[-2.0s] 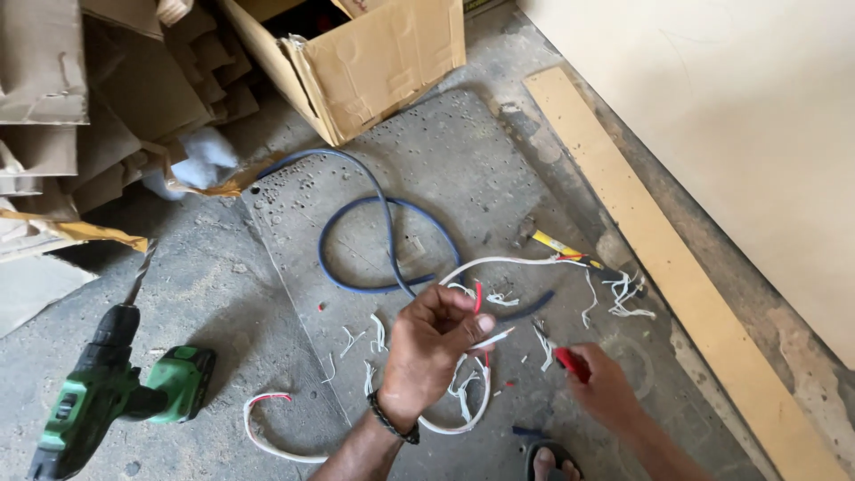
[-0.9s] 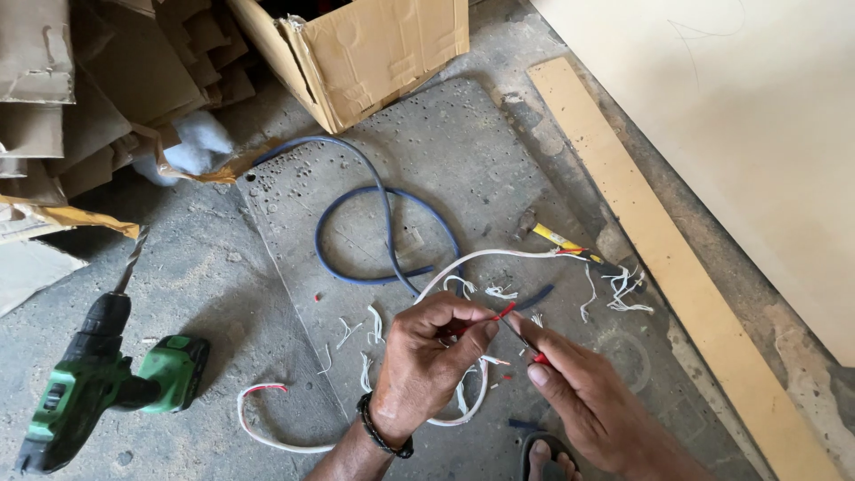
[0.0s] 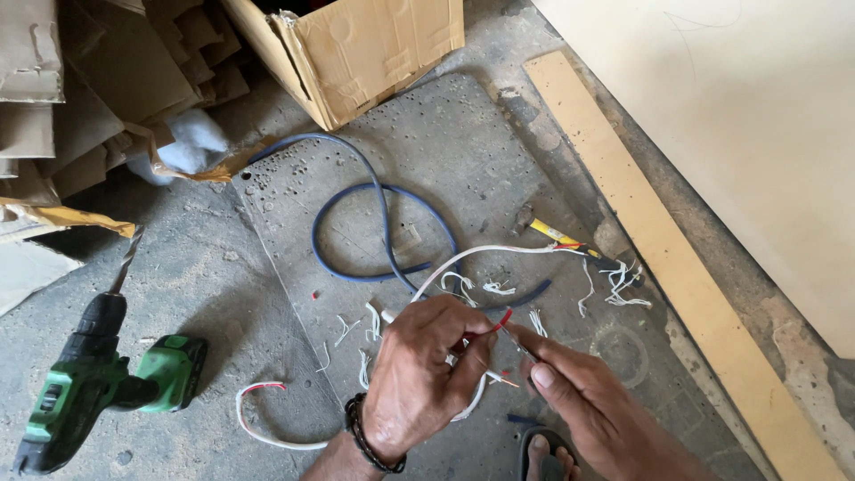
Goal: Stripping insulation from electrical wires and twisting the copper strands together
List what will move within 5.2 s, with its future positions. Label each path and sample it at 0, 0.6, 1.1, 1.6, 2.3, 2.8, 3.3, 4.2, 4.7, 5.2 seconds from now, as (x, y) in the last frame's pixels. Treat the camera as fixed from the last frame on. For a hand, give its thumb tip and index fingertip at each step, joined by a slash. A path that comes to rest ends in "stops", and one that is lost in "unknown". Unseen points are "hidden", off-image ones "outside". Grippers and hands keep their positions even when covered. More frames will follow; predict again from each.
red utility knife: (529, 358) (526, 361) (529, 382) (534, 382) (525, 377) (518, 381) (526, 388) (543, 388) (542, 390) (556, 388)
white cable with red and white wires: (315, 446) (329, 439) (343, 432) (344, 431) (345, 427) (346, 427) (345, 425) (351, 434) stops
left hand: (484, 343)/(486, 339) (500, 361)/(500, 350) (496, 363)/(490, 361) (501, 366)/(501, 365) (494, 356)/(496, 360) (487, 360)/(500, 363) (484, 365)/(494, 380) (502, 376)/(506, 390) (498, 377)/(514, 387) (497, 359)/(513, 376)
right hand: (540, 372)/(509, 340) (539, 379)/(493, 342) (543, 399)/(496, 351) (543, 399)/(501, 355) (534, 401)/(501, 351) (528, 402)/(491, 347) (534, 410)/(501, 354) (554, 405)/(511, 357) (556, 406)/(508, 364) (567, 403)/(521, 357)

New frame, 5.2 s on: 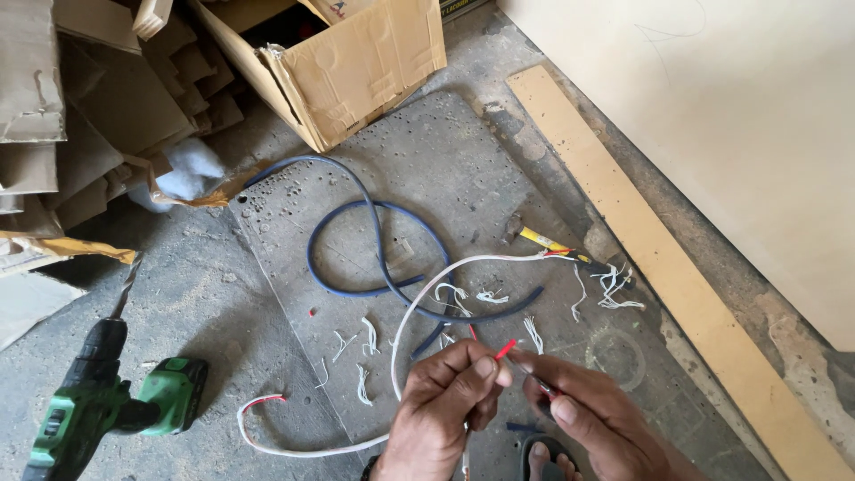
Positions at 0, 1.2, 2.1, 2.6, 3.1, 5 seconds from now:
red utility knife: (546, 393) hidden hidden hidden (535, 364) (535, 364)
white cable with red and white wires: (350, 448) (333, 456) (326, 457) (346, 447) (322, 463) (518, 402)
left hand: (488, 367)/(505, 383) (508, 385)/(500, 383) (499, 393)/(502, 391) (500, 401)/(511, 396) (452, 427)/(456, 425) (491, 376)/(499, 363)
right hand: (556, 407)/(511, 363) (525, 381)/(521, 390) (527, 386)/(518, 384) (524, 384)/(538, 387) (614, 350)/(605, 300) (542, 377)/(539, 381)

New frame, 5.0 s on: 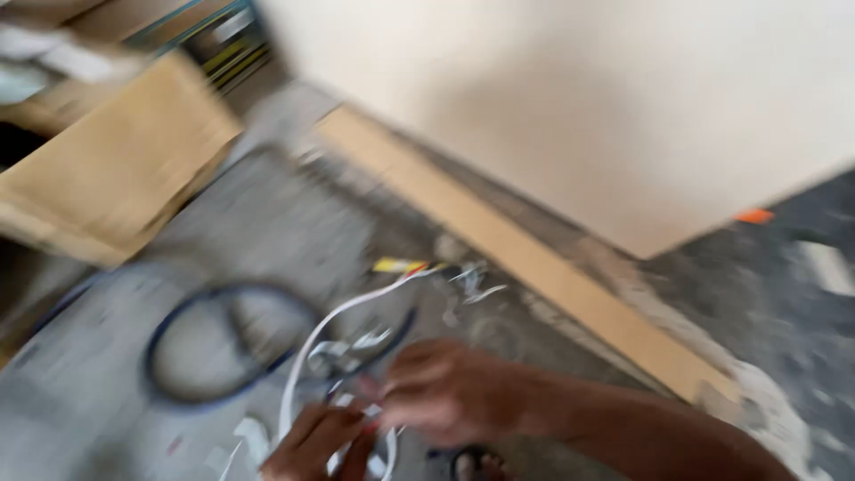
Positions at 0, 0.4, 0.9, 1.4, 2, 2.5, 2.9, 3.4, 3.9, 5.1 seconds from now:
white cable with red and white wires: (390, 448) (260, 458) outside outside outside outside outside outside outside (336, 478)
left hand: (366, 431)/(367, 416) (378, 428)/(378, 421) (371, 418)/(371, 411) (388, 435)/(400, 441) (375, 416)/(379, 409) (387, 428)/(379, 442) (373, 416)/(373, 414) (372, 433)/(379, 430) (359, 402)/(363, 393) outside
right hand: (398, 414)/(392, 421) (396, 400)/(393, 407) (406, 395)/(419, 409) (410, 424)/(412, 421) (416, 392)/(428, 408) (410, 415)/(410, 413) (413, 392)/(425, 413) (407, 412)/(407, 411) (416, 358)/(417, 388) (420, 295)/(411, 295)

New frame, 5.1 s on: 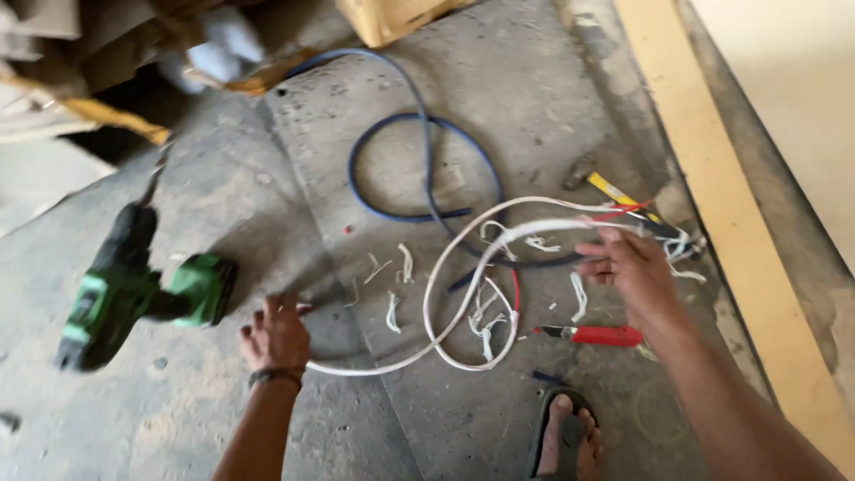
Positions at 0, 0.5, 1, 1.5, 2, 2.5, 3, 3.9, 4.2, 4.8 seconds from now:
red utility knife: (594, 335) (590, 326) (627, 312) (687, 324) (615, 365) (605, 367) (616, 417) (595, 365) (620, 386) (621, 398)
white cable with red and white wires: (434, 345) (473, 347) (511, 352) (516, 385) (522, 369) (520, 374) (500, 260) (492, 267) (490, 270) (498, 275)
left hand: (293, 311)/(291, 300) (363, 263)/(351, 252) (498, 287)/(509, 294) (543, 334)/(541, 335) (531, 313)/(524, 308) (536, 322)/(527, 320) (537, 338)/(547, 325) (542, 350)/(537, 352) (546, 368)/(552, 367) (568, 361)/(567, 390)
right hand: (609, 243)/(594, 237) (574, 334)/(576, 316) (541, 319)/(547, 301) (576, 326)/(577, 307) (577, 355)/(557, 294) (574, 354)/(551, 293) (580, 359)/(551, 306) (572, 380)/(564, 334) (584, 392)/(573, 343) (607, 405)/(586, 356)

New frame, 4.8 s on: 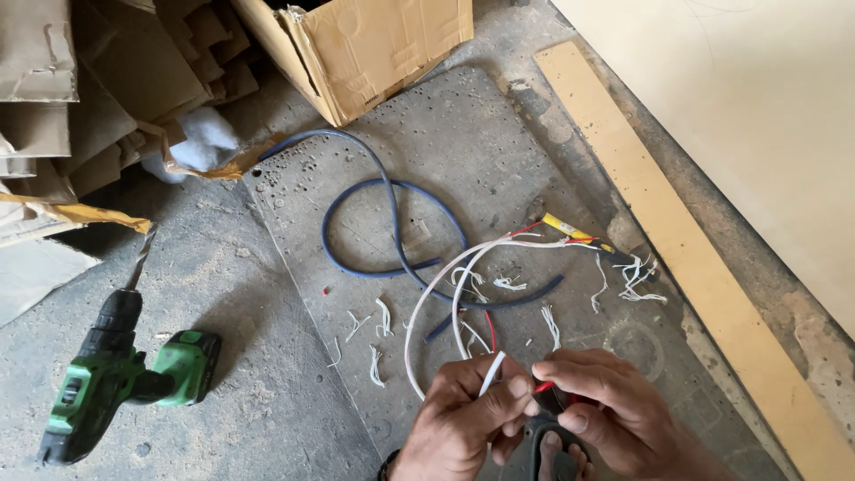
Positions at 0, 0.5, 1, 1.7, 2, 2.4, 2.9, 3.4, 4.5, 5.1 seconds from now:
red utility knife: (552, 401) (568, 392) (559, 388) (551, 412) (559, 424) (590, 373) (580, 394) stops
white cable with red and white wires: (456, 310) (467, 312) (467, 317) (461, 324) (461, 327) (459, 322) (460, 323) (463, 317) (462, 320) (457, 332)
left hand: (524, 381)/(528, 408) (535, 385)/(546, 398) (549, 406)/(536, 387) (524, 398)/(528, 411) (528, 400)/(524, 419) (517, 374)/(528, 388) (525, 379)/(518, 397) (534, 394)/(532, 390) (523, 407)/(531, 391) (485, 406)/(494, 416)
right hand: (565, 419)/(541, 374) (577, 413)/(558, 368) (571, 412)/(552, 365) (567, 428)/(550, 387) (568, 431)/(545, 396) (589, 377)/(580, 345) (575, 355)/(560, 340) (559, 369)/(551, 378) (555, 400)/(551, 402) (583, 389)/(579, 349)

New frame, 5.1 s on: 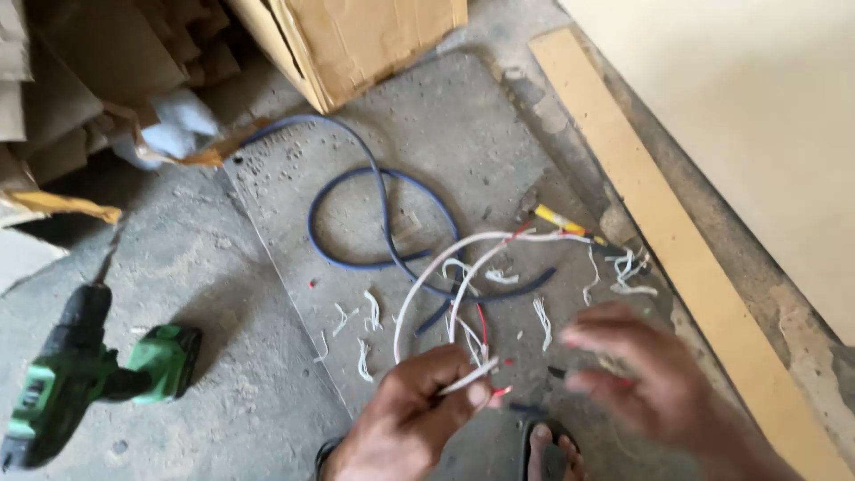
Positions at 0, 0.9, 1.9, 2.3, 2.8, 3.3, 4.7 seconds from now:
white cable with red and white wires: (453, 314) (452, 316) (449, 315) (448, 317) (448, 310) (446, 316) (453, 288)
left hand: (481, 390)/(489, 400) (519, 408)/(511, 412) (502, 389)/(509, 382) (514, 405)/(505, 415) (499, 378)/(498, 382) (518, 392)/(515, 394) (483, 354)/(480, 335)
right hand: (578, 372)/(576, 333) (560, 377)/(560, 401) (543, 374)/(525, 376) (534, 407)/(535, 397) (538, 377)/(530, 346) (536, 387)/(542, 393) (588, 393)/(581, 368)

